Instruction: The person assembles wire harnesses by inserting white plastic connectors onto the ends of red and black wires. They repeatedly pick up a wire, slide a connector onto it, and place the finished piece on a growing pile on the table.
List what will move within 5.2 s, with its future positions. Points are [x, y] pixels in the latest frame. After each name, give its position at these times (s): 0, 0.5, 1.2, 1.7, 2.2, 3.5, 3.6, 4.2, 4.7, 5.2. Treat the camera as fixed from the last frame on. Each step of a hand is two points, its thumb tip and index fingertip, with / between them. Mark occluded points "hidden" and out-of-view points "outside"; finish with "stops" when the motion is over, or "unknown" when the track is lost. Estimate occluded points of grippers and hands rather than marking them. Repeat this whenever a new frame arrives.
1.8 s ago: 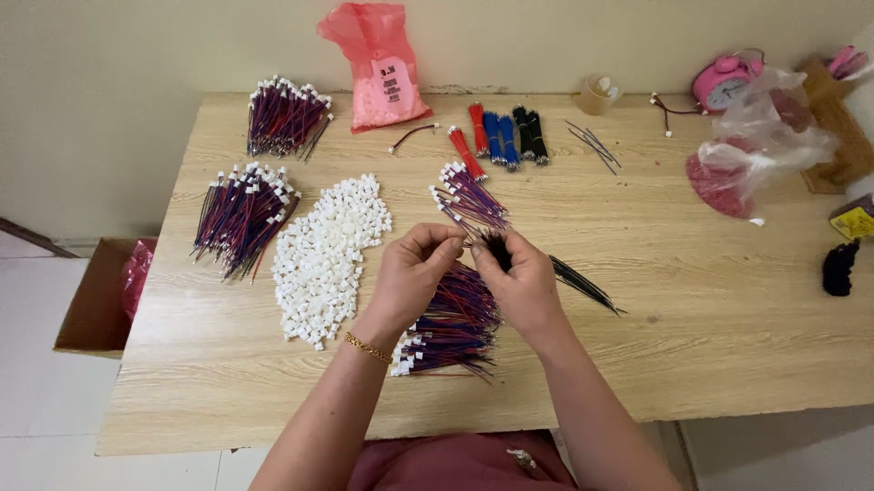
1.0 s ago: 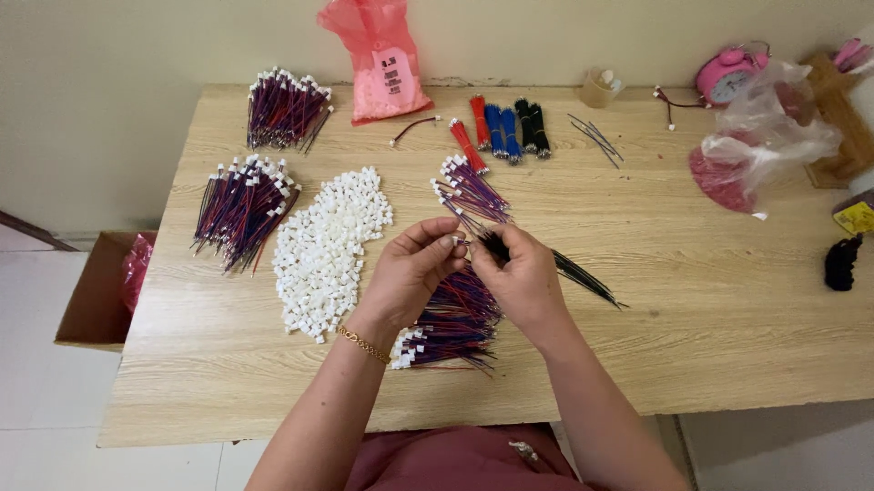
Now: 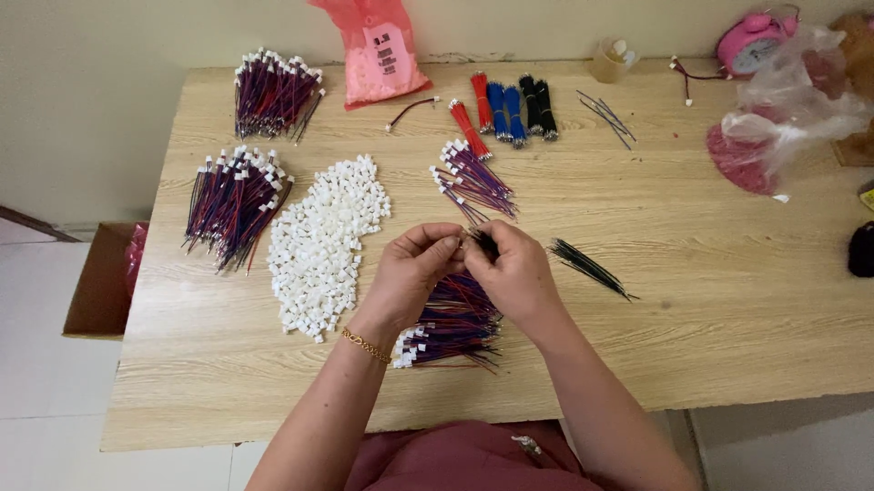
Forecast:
bundle of black wires: [556, 248] [584, 246] [559, 235] [567, 247] [559, 254] [556, 259] [556, 259] [557, 249] [559, 241] [558, 235]
red and blue wires with white connector: hidden [471, 209] [473, 214] [475, 223] [475, 232] [463, 245] [463, 246] [461, 243] [466, 238] [468, 235]
left hand: [453, 240]/[459, 232] [435, 224]/[435, 213] [458, 206]/[455, 203] [464, 210]/[460, 202] [464, 225]/[466, 216] [444, 241]/[454, 229] [445, 242]/[455, 230] [452, 240]/[459, 230] [440, 229]/[448, 220] [444, 195]/[446, 189]
right hand: [465, 243]/[472, 238] [538, 199]/[523, 204] [486, 211]/[488, 219] [495, 222]/[495, 227] [475, 237]/[477, 228] [465, 245]/[469, 241] [465, 242]/[470, 241] [461, 242]/[465, 241] [500, 210]/[491, 215] [495, 205]/[491, 200]

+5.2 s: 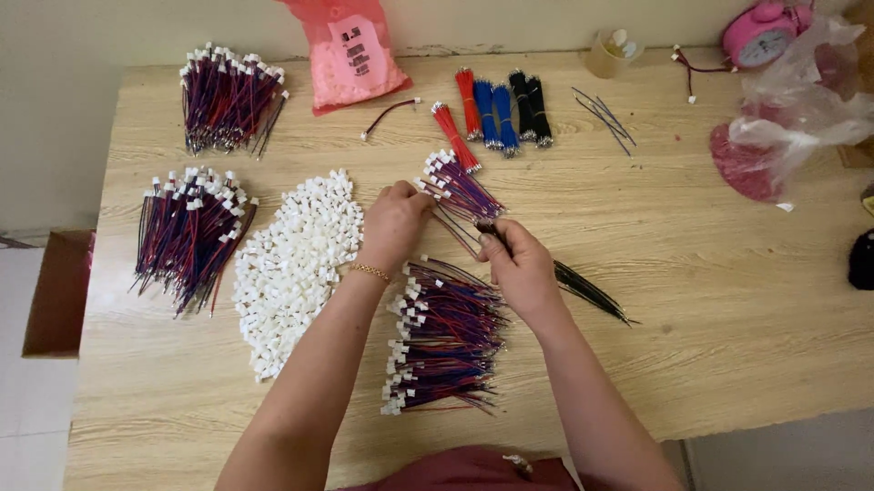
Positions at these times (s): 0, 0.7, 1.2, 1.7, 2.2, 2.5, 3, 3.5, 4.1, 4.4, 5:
bundle of black wires: [559, 271] [559, 298] [564, 320] [564, 325] [566, 323] [567, 320] [564, 308] [570, 299] [578, 282] [566, 277] [562, 318]
red and blue wires with white connector: [456, 229] [454, 263] [460, 294] [457, 302] [455, 305] [455, 301] [456, 298] [468, 284] [460, 266] [460, 266] hidden
red and blue wires with white connector: hidden hidden hidden hidden hidden hidden hidden hidden [458, 221] [453, 220] [454, 296]
left hand: [430, 214]/[432, 207] [437, 266]/[444, 254] [449, 297]/[449, 285] [445, 303]/[448, 288] [436, 305]/[443, 287] [435, 301]/[442, 284] [446, 301]/[450, 286] [439, 277]/[443, 264] [427, 202]/[429, 197] [423, 208]/[429, 194] [445, 293]/[448, 284]
right hand: [488, 237]/[484, 229] [467, 273]/[465, 267] [467, 305]/[467, 298] [465, 317]/[464, 311] [459, 312]/[465, 305] [458, 314]/[465, 307] [460, 302]/[470, 295] [499, 266]/[483, 268] [515, 233]/[506, 243] [493, 236]/[488, 244] [462, 300]/[464, 290]

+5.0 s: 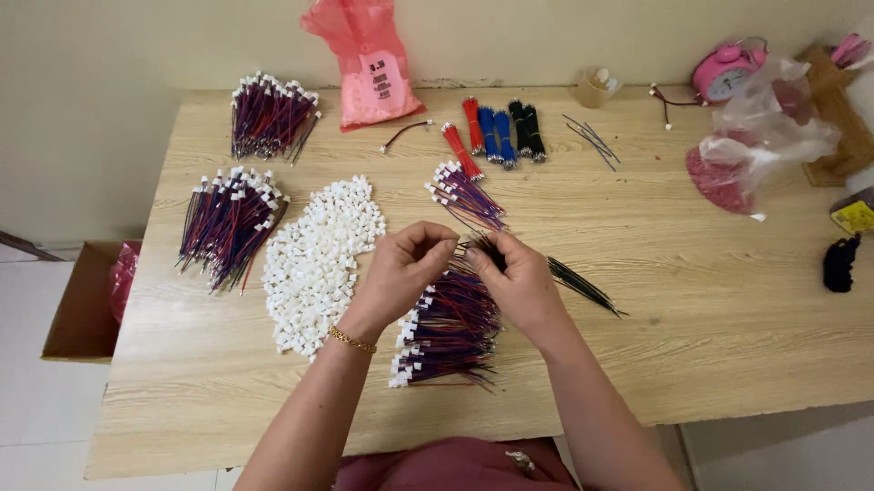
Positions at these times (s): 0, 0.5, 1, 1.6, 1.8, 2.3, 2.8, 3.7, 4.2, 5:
bundle of black wires: [552, 266] [554, 278] [552, 284] [547, 290] [552, 295] [555, 286] [557, 276] [557, 257] [552, 242] [560, 245]
red and blue wires with white connector: [462, 248] [464, 258] [469, 271] [449, 277] [453, 277] [453, 277] [458, 273] [462, 259] [463, 234] [472, 234]
left hand: [454, 243]/[457, 238] [448, 257]/[456, 253] [456, 275]/[463, 268] [427, 278]/[439, 267] [432, 277]/[441, 262] [435, 277]/[445, 266] [439, 270]/[449, 260] [452, 257]/[456, 252] [451, 233]/[456, 229] [449, 202]/[449, 196]
right hand: [468, 250]/[470, 246] [477, 259]/[474, 258] [478, 270]/[475, 276] [455, 286]/[456, 289] [464, 290]/[468, 288] [466, 286]/[473, 281] [467, 281]/[472, 279] [468, 256]/[474, 253] [471, 222]/[474, 227] [498, 207]/[495, 210]

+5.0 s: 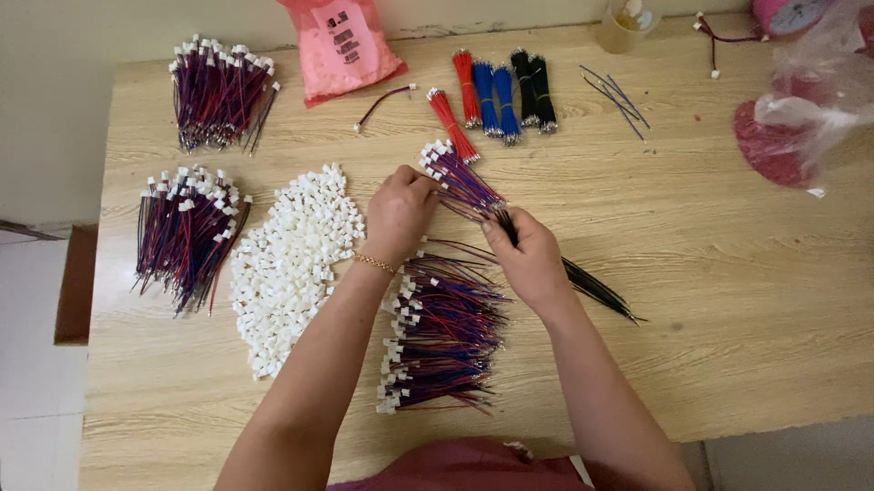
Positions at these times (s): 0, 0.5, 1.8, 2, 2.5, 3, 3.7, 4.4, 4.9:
bundle of black wires: [565, 269] [565, 284] [553, 333] [549, 334] [549, 334] [550, 341] [542, 351] [571, 318] [545, 276]
red and blue wires with white connector: [460, 209] [452, 236] [428, 301] [425, 302] [426, 304] [421, 310] [415, 322] [442, 276] [436, 247]
left hand: [435, 197]/[435, 190] [428, 235]/[430, 222] [408, 294]/[415, 274] [403, 293]/[411, 271] [404, 295]/[413, 274] [397, 301]/[407, 278] [401, 310]/[408, 292] [392, 293]/[399, 284] [421, 245]/[421, 236]
right hand: [489, 221]/[486, 223] [466, 251]/[467, 242] [436, 302]/[447, 297] [432, 307]/[438, 301] [432, 308]/[443, 300] [429, 315]/[440, 309] [418, 332]/[425, 323] [508, 258]/[491, 261] [445, 263]/[452, 248]

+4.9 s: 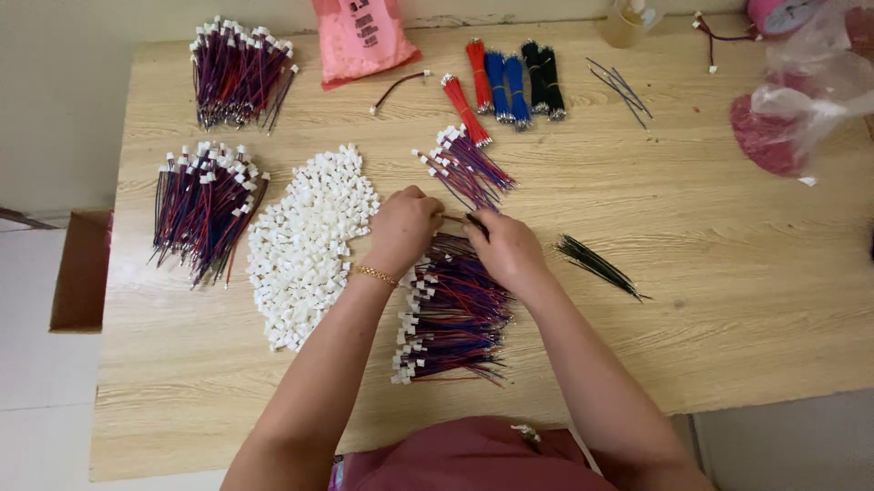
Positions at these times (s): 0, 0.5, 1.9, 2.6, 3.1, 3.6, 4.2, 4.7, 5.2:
bundle of black wires: [564, 245] [576, 260] [564, 259] [572, 251] [572, 244] [571, 268] [577, 292] [578, 291] [576, 279]
red and blue wires with white connector: [457, 220] [464, 235] [450, 247] [464, 240] hidden hidden hidden hidden hidden
red and blue wires with white connector: hidden hidden hidden [459, 201] [463, 197] [452, 238] [451, 277] [455, 269] [454, 261]
left hand: [439, 221]/[439, 213] [430, 243]/[433, 223] [434, 247]/[438, 236] [422, 195]/[423, 180] [439, 189]/[443, 184] [429, 222]/[432, 214] [427, 251]/[440, 243] [431, 252]/[442, 244] [435, 252]/[446, 244]
right hand: [467, 233]/[473, 221] [480, 227]/[481, 217] [450, 248]/[455, 247] [493, 220]/[492, 219] [492, 211]/[491, 212] [468, 236]/[471, 229] [463, 275]/[469, 264] [460, 276]/[470, 268] [466, 264]/[472, 257]

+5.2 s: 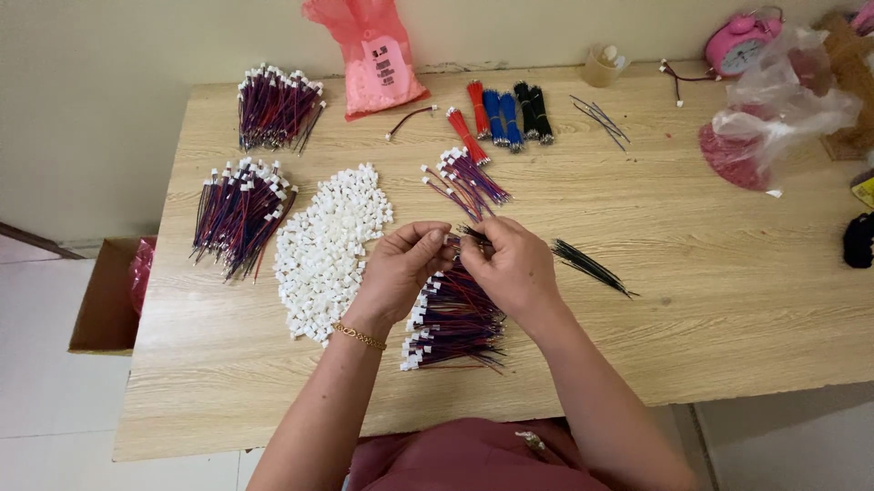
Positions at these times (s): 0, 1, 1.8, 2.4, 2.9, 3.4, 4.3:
bundle of black wires: [559, 248] [576, 243] [557, 236] [558, 253] [557, 253] [559, 250] [555, 242]
red and blue wires with white connector: [453, 200] [453, 200] [449, 205] [465, 232] [459, 233] [459, 235] [458, 228]
left hand: [439, 233]/[449, 228] [429, 207]/[432, 198] [426, 200]/[428, 190] [455, 227]/[457, 222] [439, 226]/[446, 216] [439, 225]/[446, 216] [447, 226]/[452, 219]
right hand: [465, 238]/[471, 235] [521, 195]/[513, 201] [484, 212]/[479, 213] [468, 236]/[469, 231] [467, 236]/[471, 232] [467, 231]/[473, 227] [461, 231]/[468, 227]

